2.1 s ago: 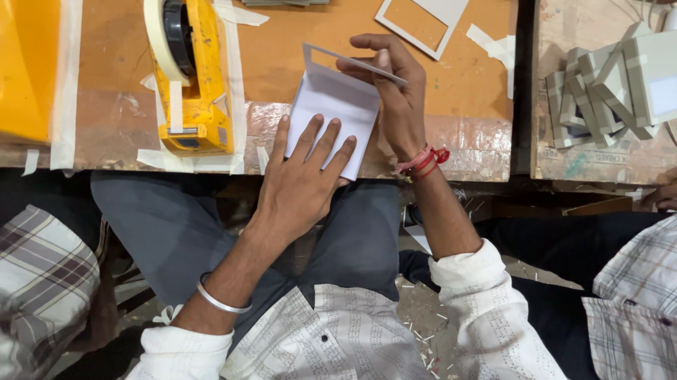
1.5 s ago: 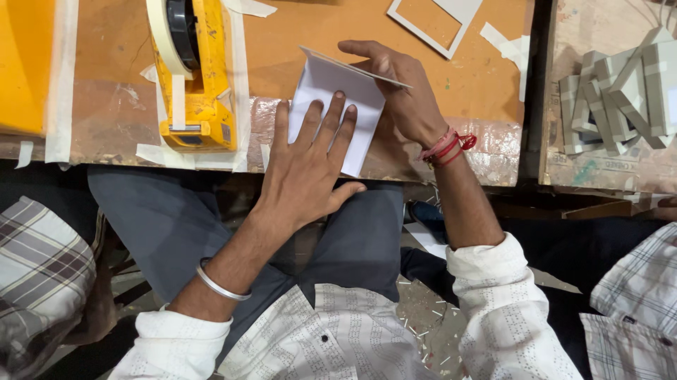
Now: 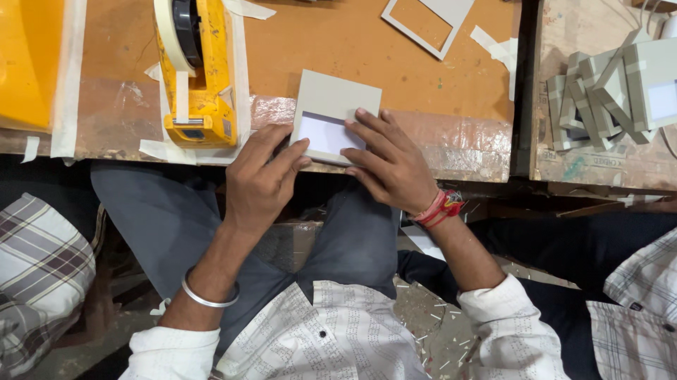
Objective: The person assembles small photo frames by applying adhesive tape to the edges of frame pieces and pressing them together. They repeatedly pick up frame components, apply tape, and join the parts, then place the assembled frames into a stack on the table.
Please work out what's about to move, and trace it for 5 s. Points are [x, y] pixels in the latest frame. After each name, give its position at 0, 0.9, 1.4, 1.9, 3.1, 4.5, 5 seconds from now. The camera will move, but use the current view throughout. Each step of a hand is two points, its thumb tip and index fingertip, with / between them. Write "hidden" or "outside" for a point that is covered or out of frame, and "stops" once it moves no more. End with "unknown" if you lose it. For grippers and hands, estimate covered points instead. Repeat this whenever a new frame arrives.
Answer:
small piece of masking tape: hidden hidden hidden hidden [110, 50] [219, 139] [225, 144]
small piece of masking tape: hidden hidden hidden hidden [190, 98] [257, 132] [256, 134]
left hand: [307, 160]/[303, 141] [299, 158]/[301, 149] [295, 159]/[302, 147] [189, 155]/[174, 143] [183, 105]/[119, 64] [288, 171]/[216, 139] [290, 173]/[217, 143]
right hand: [349, 172]/[347, 156] [351, 169]/[343, 152] [338, 166]/[326, 155] [337, 164]/[328, 155] [336, 162]/[325, 155] [338, 170]/[325, 165] [324, 170]/[321, 167]

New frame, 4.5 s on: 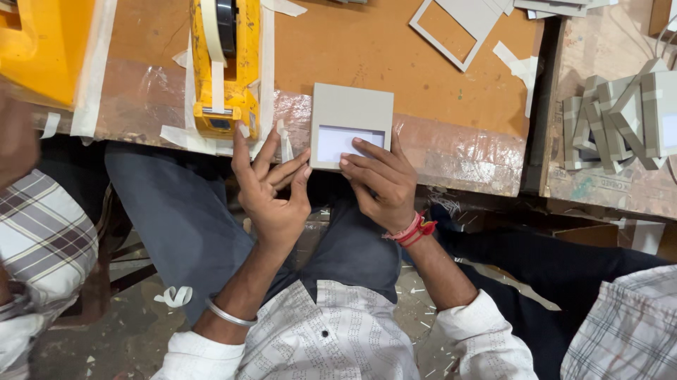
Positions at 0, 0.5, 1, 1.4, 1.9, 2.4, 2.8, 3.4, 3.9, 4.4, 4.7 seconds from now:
small piece of masking tape: [243, 130] [249, 136] [247, 134] [244, 137] [244, 137] [245, 136] [248, 151] [277, 158] [280, 155] [294, 165] [311, 177]
small piece of masking tape: [280, 127] [280, 129] [281, 128] [275, 130] [271, 132] [272, 132] [304, 168] [318, 173] [318, 172] hidden hidden
left hand: [305, 168]/[241, 129] [307, 171]/[242, 134] [308, 169]/[241, 133] [308, 169]/[238, 136] [310, 170]/[240, 136] [309, 171]/[241, 136] [309, 180]/[249, 147] [318, 179]/[279, 155] [318, 173]/[284, 153] [321, 173]/[286, 158] [320, 173]/[307, 166]
right hand: [353, 172]/[343, 166] [341, 170]/[339, 167] [341, 169]/[339, 168] [341, 168]/[339, 168] [339, 169]/[340, 169] [342, 173]/[339, 169] [343, 176]/[338, 169] [342, 179]/[337, 170] [342, 179]/[336, 171] [337, 176]/[335, 171] [342, 173]/[333, 167]

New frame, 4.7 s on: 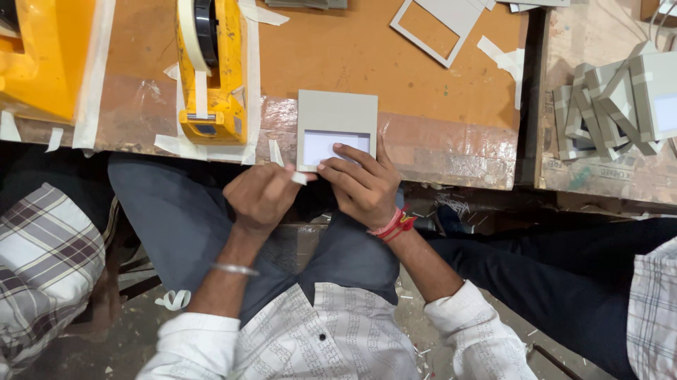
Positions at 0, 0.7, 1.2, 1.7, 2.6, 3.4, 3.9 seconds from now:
small piece of masking tape: [299, 178] [331, 208] [331, 155] [314, 186] [323, 148] [327, 136] [332, 139]
left hand: [310, 174]/[294, 167] [305, 186]/[330, 192] [311, 165]/[328, 140] [327, 198]/[306, 175] [326, 175]/[317, 133] [329, 172]/[323, 123] [329, 170]/[328, 124]
right hand: [333, 173]/[322, 168] [347, 172]/[331, 161] [322, 178]/[321, 155] [354, 168]/[344, 155] [330, 184]/[340, 168] stops

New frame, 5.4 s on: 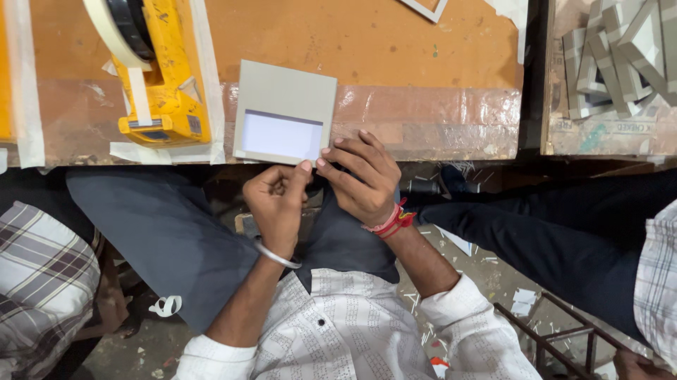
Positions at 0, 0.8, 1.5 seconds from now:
grey cardboard photo frame with white backing: [285, 114] [293, 138] [323, 141]
left hand: [308, 164]/[306, 180] [302, 188]/[304, 180] [291, 173]/[297, 161]
right hand: [329, 166]/[319, 162] [329, 189]/[324, 187] [313, 195]/[304, 182]

